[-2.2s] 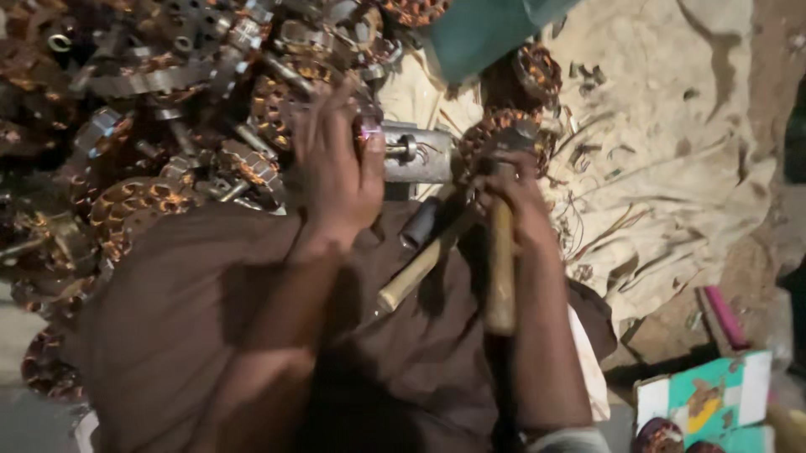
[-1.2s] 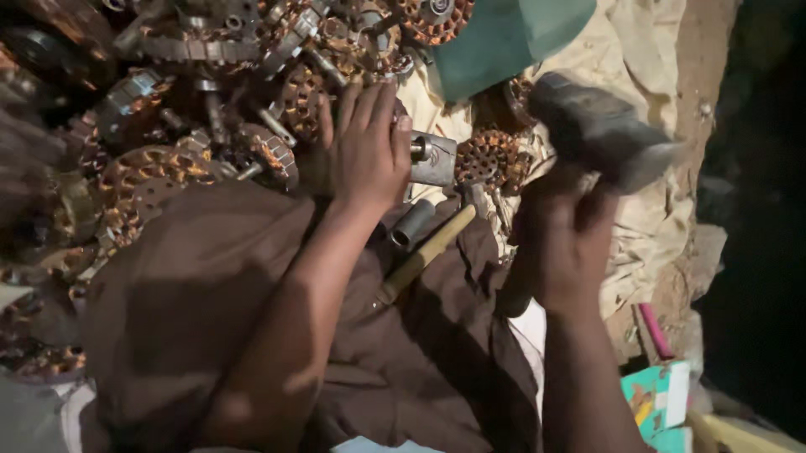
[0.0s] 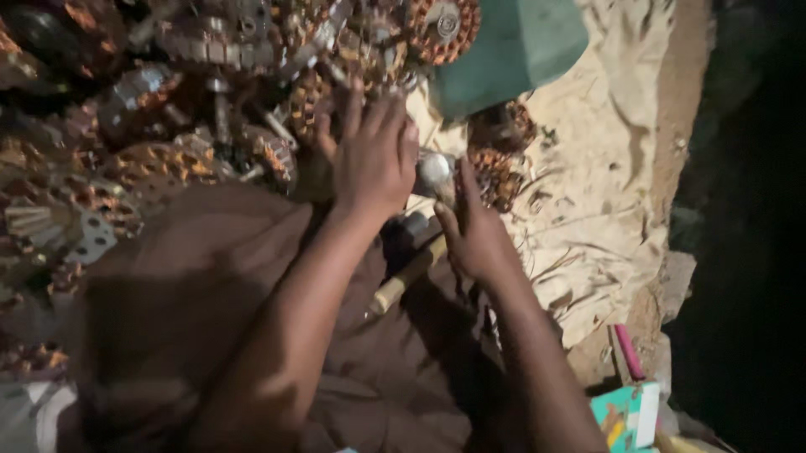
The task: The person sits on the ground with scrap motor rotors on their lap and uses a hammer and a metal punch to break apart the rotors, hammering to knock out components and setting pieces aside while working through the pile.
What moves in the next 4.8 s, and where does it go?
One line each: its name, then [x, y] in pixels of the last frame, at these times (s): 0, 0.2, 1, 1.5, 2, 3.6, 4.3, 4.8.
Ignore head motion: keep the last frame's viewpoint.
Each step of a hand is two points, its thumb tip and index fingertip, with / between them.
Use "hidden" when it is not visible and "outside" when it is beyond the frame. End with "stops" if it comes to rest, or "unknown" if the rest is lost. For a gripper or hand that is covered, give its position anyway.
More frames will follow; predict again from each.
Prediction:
large sledge hammer with wooden handle: [448, 208] [519, 199] [449, 219] [442, 258] [474, 261] [513, 230] [673, 270] [473, 249]
purple-rimmed copper-wound rotor: [390, 132] [387, 139] [382, 152] [366, 159] [376, 168] [376, 148] [379, 153] [382, 149]
left hand: [409, 128]/[397, 94] [409, 129]/[397, 98] [403, 147]/[390, 111] [393, 164]/[363, 113] [378, 168]/[393, 127] [394, 131]/[376, 107] [396, 136]/[377, 106] [399, 140]/[377, 117]
right hand: [447, 197]/[476, 156] [505, 199]/[527, 165] [448, 219]/[470, 199] [433, 258]/[462, 231] [476, 261]/[474, 235] [511, 230]/[515, 209] [682, 196]/[657, 194] [447, 260]/[446, 265]

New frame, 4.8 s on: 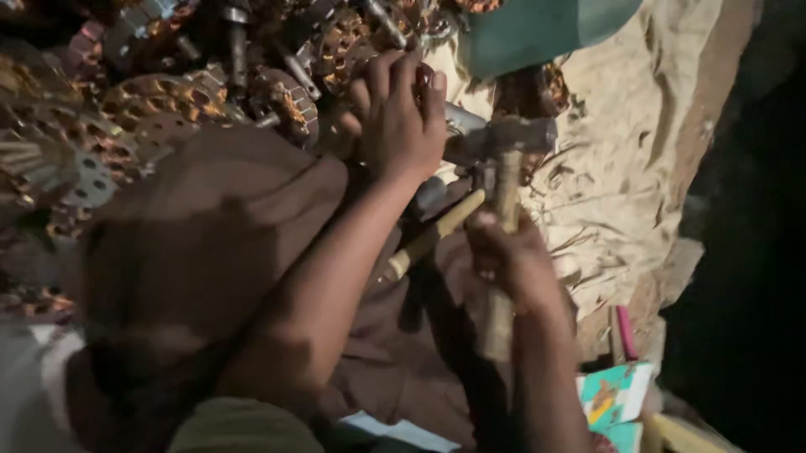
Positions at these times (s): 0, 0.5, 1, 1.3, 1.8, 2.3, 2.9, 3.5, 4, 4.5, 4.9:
large sledge hammer with wooden handle: [505, 214] [494, 208] [482, 202] [475, 198] outside [596, 264] [471, 191] [478, 227] [457, 232] [480, 232] [468, 221]
purple-rimmed copper-wound rotor: [419, 94] [422, 96] [424, 101] [420, 96] [413, 130] [405, 127] [424, 108] [399, 122] [394, 134] [395, 124] [356, 119]
left hand: [440, 86]/[417, 57] [439, 82]/[417, 55] [443, 86]/[422, 59] [436, 79]/[417, 53] [421, 175]/[420, 65] [421, 72]/[380, 61] [454, 101]/[436, 59] [323, 54]/[327, 53] [284, 54]/[318, 73] [302, 52]/[324, 70] [231, 65]/[300, 74]
right hand: [476, 223]/[474, 229] [504, 241]/[504, 236] outside [457, 228]/[472, 183] [773, 286]/[781, 242] [578, 280]/[566, 260] [457, 190]/[478, 166] [474, 218]/[479, 205] [457, 207]/[452, 214] [481, 219]/[476, 212] [455, 219]/[495, 186]

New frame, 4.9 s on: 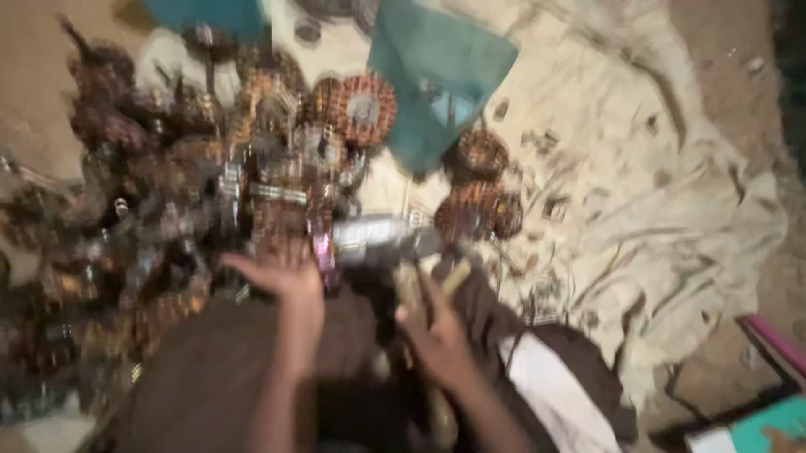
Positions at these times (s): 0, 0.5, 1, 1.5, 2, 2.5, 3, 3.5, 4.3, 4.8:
large sledge hammer with wooden handle: [416, 302] [410, 288] [469, 232] [491, 212] [419, 273] [421, 282] [409, 277] [398, 283] [464, 317] [458, 315]
purple-rimmed copper-wound rotor: [321, 252] [307, 256] [313, 251] [319, 243] [327, 244] [327, 247] [334, 247] [329, 250] [323, 249] [314, 293]
left hand: [216, 260]/[266, 242] [203, 247]/[253, 242] [202, 255]/[260, 246] [206, 254]/[259, 235] [239, 237]/[264, 236] [216, 268]/[268, 258] [221, 275]/[271, 253] [216, 278]/[265, 249] [320, 234]/[289, 228] [283, 293]/[308, 267]
right hand: [401, 306]/[429, 262] [395, 302]/[408, 253] [428, 270]/[435, 239] [468, 263]/[483, 213] [412, 276]/[420, 245] [417, 284]/[423, 254] [404, 278]/[412, 247] [391, 266]/[402, 235] [453, 306]/[458, 291] [459, 299]/[461, 283]

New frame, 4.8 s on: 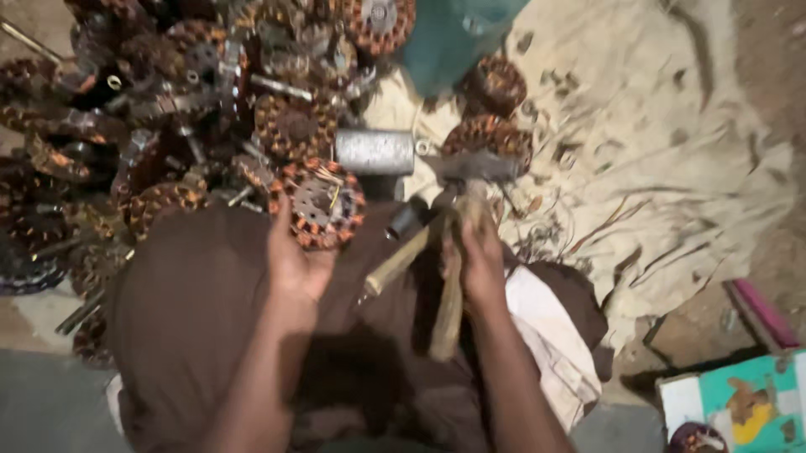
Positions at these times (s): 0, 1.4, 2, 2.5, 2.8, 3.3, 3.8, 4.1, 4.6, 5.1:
large sledge hammer with wooden handle: [462, 239] [468, 190] [459, 184] stops
purple-rimmed copper-wound rotor: [317, 204] [348, 176] [375, 207] [385, 197] [366, 198] [378, 205] [396, 224] [392, 216] [413, 224] [403, 245]
left hand: [285, 197]/[313, 178] [321, 171]/[328, 154] [314, 180]/[371, 169] [348, 181]/[366, 167] [310, 179]/[373, 167] [350, 203]/[378, 162] [388, 223]/[384, 193] [390, 219]/[390, 191] [412, 234]/[412, 202] [398, 254]/[400, 213]
right hand: [465, 224]/[468, 210] [461, 207]/[480, 170] [412, 229]/[410, 219] [415, 231]/[417, 204] [406, 245]/[392, 220] [401, 244]/[400, 211] [452, 197]/[445, 194] [430, 215]/[432, 201] [457, 186]/[462, 194] [512, 175]/[509, 188]

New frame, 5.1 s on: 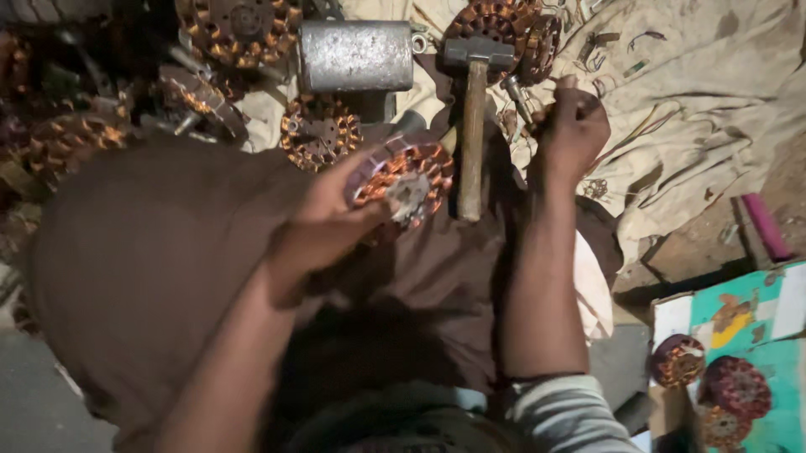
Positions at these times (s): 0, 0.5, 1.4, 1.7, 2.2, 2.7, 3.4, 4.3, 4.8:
purple-rimmed copper-wound rotor: [402, 184] [367, 115] [492, 118] [511, 20] stops
short metal pipe: [405, 127] [405, 127] [405, 127] [405, 127] [386, 153] [429, 103] [406, 49] hidden hidden
copper-wound rotor with steel shaft: [319, 132] [319, 132] [319, 132] [319, 132] [319, 132] [331, 138] [227, 115] [368, 88] [405, 43]
left hand: [395, 193]/[394, 139] [339, 123]/[331, 82] [357, 130]/[357, 105] [153, 65]/[155, 42] [304, 107]/[285, 82] [315, 124]/[315, 131] [78, 41]/[159, 79] [314, 137]/[295, 127] outside
right hand: [536, 81]/[529, 98] [453, 112]/[433, 115] [526, 106]/[523, 123] [488, 98]/[506, 67] [399, 168]/[375, 127] [429, 103]/[453, 83] [404, 85]/[428, 42] [434, 147]/[458, 109] [477, 41]/[470, 15]

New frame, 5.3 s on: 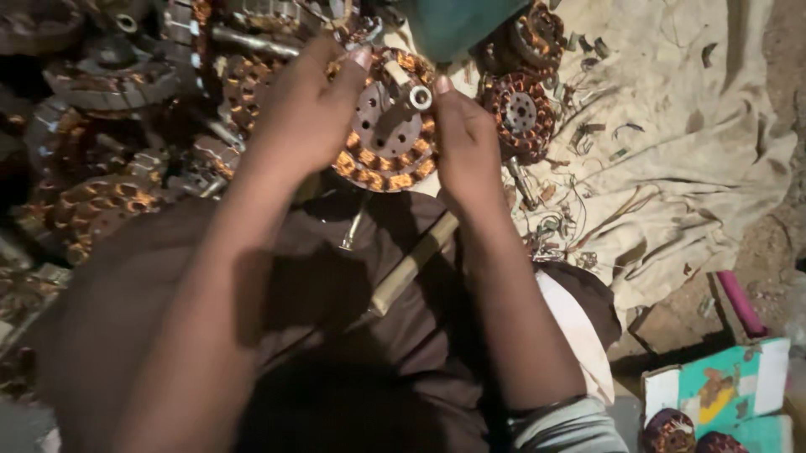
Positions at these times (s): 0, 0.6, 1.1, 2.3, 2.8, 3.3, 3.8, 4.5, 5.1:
large sledge hammer with wooden handle: hidden [471, 162] [668, 276] [552, 192] [511, 162] stops
small hammer with pale handle: [417, 259] [417, 259] [417, 259] [417, 259] [417, 247] [505, 222] [583, 242] hidden hidden
copper-wound rotor with steel shaft: [384, 122] [380, 139] [390, 109] [386, 106] [381, 112] [386, 111] [384, 101] [399, 111] [406, 109]
left hand: [366, 59]/[348, 63] [361, 69]/[353, 74] [364, 46]/[355, 69] [353, 35]/[346, 46] [345, 36]/[338, 56] [351, 37]/[336, 47] [350, 60]/[343, 52] [366, 47]/[355, 74] [377, 42]/[368, 68]
right hand: [451, 88]/[428, 119] [455, 168]/[491, 138] [609, 228]/[609, 153] [521, 154]/[565, 106] [427, 201]/[476, 166] [498, 199]/[484, 187] [558, 211]/[618, 167] [745, 231]/outside outside

